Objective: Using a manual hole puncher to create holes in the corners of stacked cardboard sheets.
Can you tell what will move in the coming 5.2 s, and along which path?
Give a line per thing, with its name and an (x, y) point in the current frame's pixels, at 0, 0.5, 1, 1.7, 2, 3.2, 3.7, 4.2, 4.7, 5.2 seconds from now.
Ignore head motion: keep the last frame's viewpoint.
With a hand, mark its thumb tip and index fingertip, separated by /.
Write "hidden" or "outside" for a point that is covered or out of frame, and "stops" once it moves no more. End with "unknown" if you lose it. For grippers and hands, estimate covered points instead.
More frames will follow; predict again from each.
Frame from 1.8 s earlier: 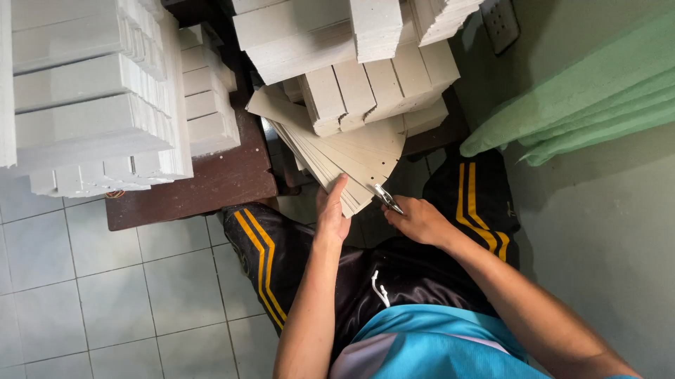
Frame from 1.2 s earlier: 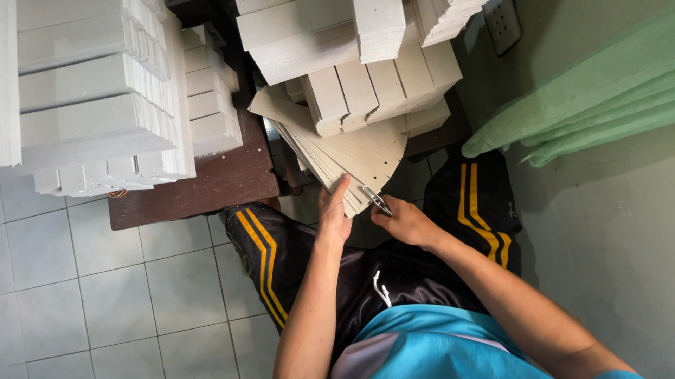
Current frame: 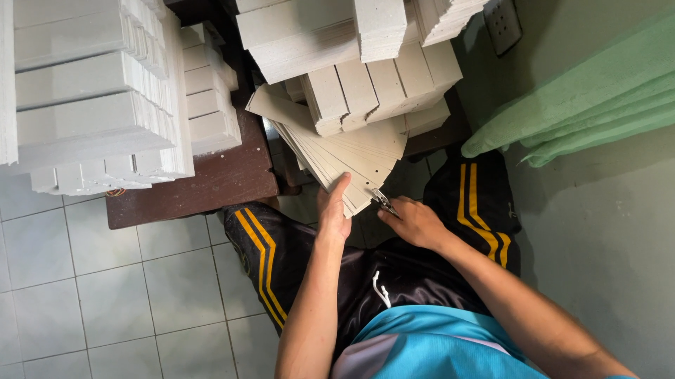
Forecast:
metal hole puncher: (383, 201) (373, 206) (373, 204) (376, 198) (382, 200) (376, 203) (376, 203) (378, 197) (380, 205) (370, 206)
left hand: (354, 171)/(341, 174) (353, 171)/(340, 173) (349, 174)/(340, 173) (354, 171)/(341, 172) (337, 170)/(337, 167) (348, 176)/(337, 171) stops
right hand: (380, 214)/(392, 218) (367, 219)/(379, 227) (367, 220)/(366, 219) (377, 214)/(383, 215) (383, 214)/(389, 217) (373, 217)/(380, 225) (371, 221)/(372, 217) (380, 214)/(388, 211) (377, 218)/(385, 220) (366, 223)/(368, 225)

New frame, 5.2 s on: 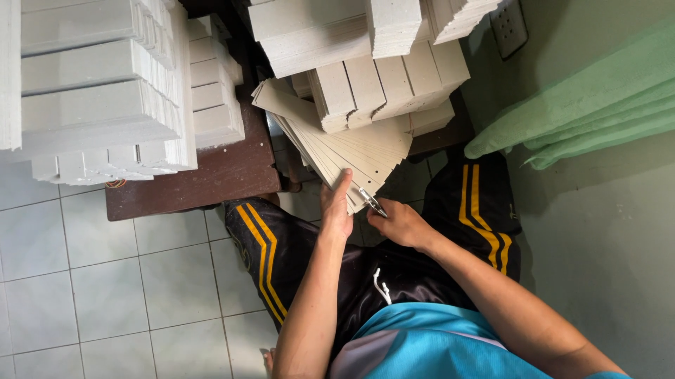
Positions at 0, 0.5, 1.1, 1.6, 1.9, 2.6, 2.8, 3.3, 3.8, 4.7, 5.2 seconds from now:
left hand: (352, 170)/(339, 172) (350, 171)/(342, 170) (352, 168)/(343, 168) (334, 168)/(338, 164) (342, 172)/(338, 168) (349, 173)/(340, 167) (350, 174)/(339, 166) (349, 174)/(340, 167) (356, 172)/(341, 165) (342, 175)/(335, 170) (344, 175)/(334, 169)
right hand: (369, 220)/(371, 223) (375, 221)/(372, 216) (377, 215)/(382, 209) (381, 213)/(390, 214) (381, 218)/(388, 223) (376, 221)/(383, 228) (373, 218)/(378, 224) (369, 220)/(371, 218) (385, 214)/(397, 212) (383, 217)/(394, 224) (373, 219)/(381, 227)

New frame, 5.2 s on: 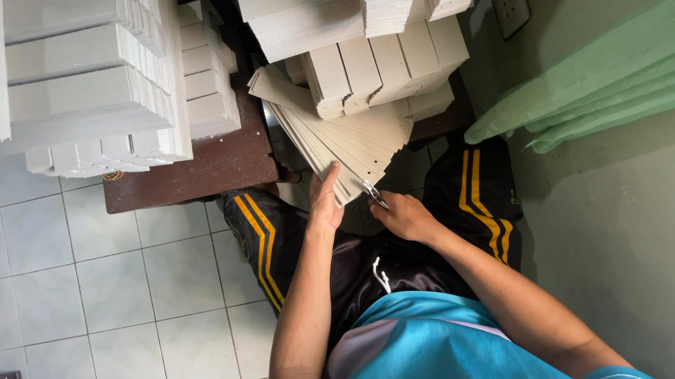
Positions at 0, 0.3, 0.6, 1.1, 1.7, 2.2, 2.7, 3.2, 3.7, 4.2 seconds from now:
metal hole puncher: (376, 195) (371, 191) (372, 190) (375, 185) (378, 188) (383, 170) (378, 177) (380, 199) (379, 192) (375, 192)
fanned stack of cardboard strips: (340, 136) (339, 136) (341, 136) (341, 133) (339, 138) (319, 109) (319, 112) (334, 131) stops
left hand: (341, 163)/(332, 157) (343, 162)/(332, 157) (347, 162)/(336, 157) (348, 159)/(335, 154) (347, 163)/(332, 160) (328, 137)/(314, 131) (328, 138)/(316, 134) (330, 161)/(332, 159) (334, 162)/(328, 157) (336, 163)/(328, 159)
right hand: (371, 207)/(379, 215) (365, 204)/(375, 208) (365, 209)/(368, 205) (370, 202)/(376, 199) (377, 205)/(379, 193) (386, 184)/(383, 184) (378, 189)/(384, 188) (385, 209)/(391, 214) (379, 199)/(394, 209) (371, 204)/(384, 214)

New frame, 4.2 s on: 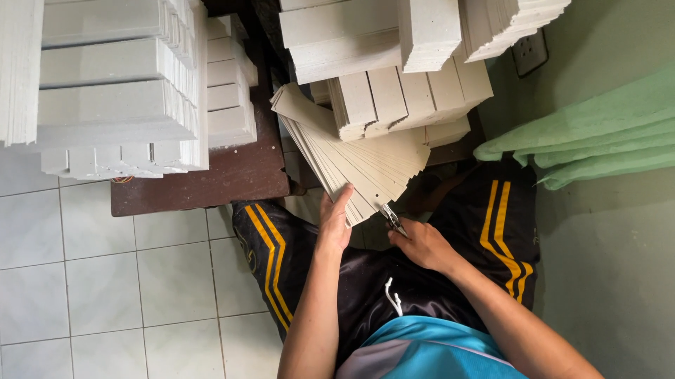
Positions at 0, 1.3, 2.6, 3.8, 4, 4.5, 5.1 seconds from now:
metal hole puncher: (391, 218) (385, 205) (380, 213) (383, 219) (377, 216) (378, 215) (384, 209)
right hand: (388, 230)/(399, 240) (391, 221)/(402, 216) (376, 224)/(379, 229) (379, 229)/(389, 238) (374, 226)/(379, 234) (373, 232)/(373, 228) (386, 227)/(386, 217)

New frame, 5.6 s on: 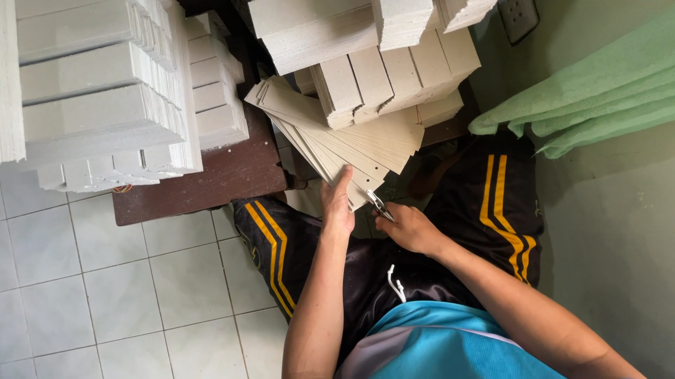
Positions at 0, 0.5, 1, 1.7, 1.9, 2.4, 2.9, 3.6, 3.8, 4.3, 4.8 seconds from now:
right hand: (375, 216)/(383, 225) (366, 219)/(367, 216) (381, 213)/(378, 209) (384, 207)/(395, 213) (384, 210)/(398, 217) (372, 212)/(376, 222) (374, 215)/(375, 213) (381, 209)/(388, 206) (384, 212)/(388, 216) (381, 214)/(394, 222) (393, 220)/(402, 228)

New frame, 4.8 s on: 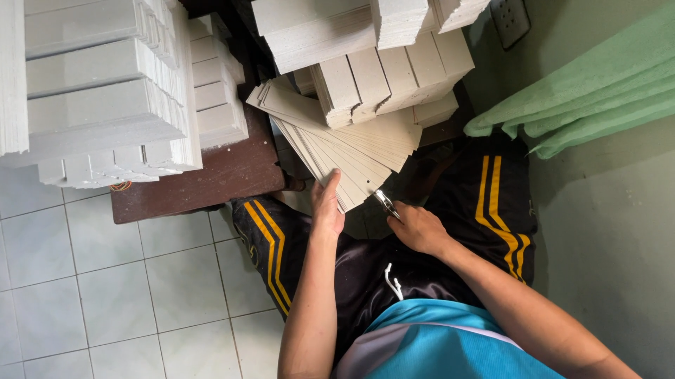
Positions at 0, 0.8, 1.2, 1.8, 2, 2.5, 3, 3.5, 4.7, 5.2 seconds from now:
metal hole puncher: (386, 203) (371, 202) (374, 198) (379, 196) (380, 196) (371, 201) (375, 197) (379, 193) (370, 201) (369, 201)
right hand: (390, 218)/(399, 226) (363, 218)/(366, 215) (373, 213)/(374, 210) (381, 208)/(392, 215) (382, 211)/(392, 218) (367, 215)/(372, 218) (372, 215)/(373, 212) (378, 210)/(381, 200) (367, 216)/(370, 224) (364, 217)/(366, 216)

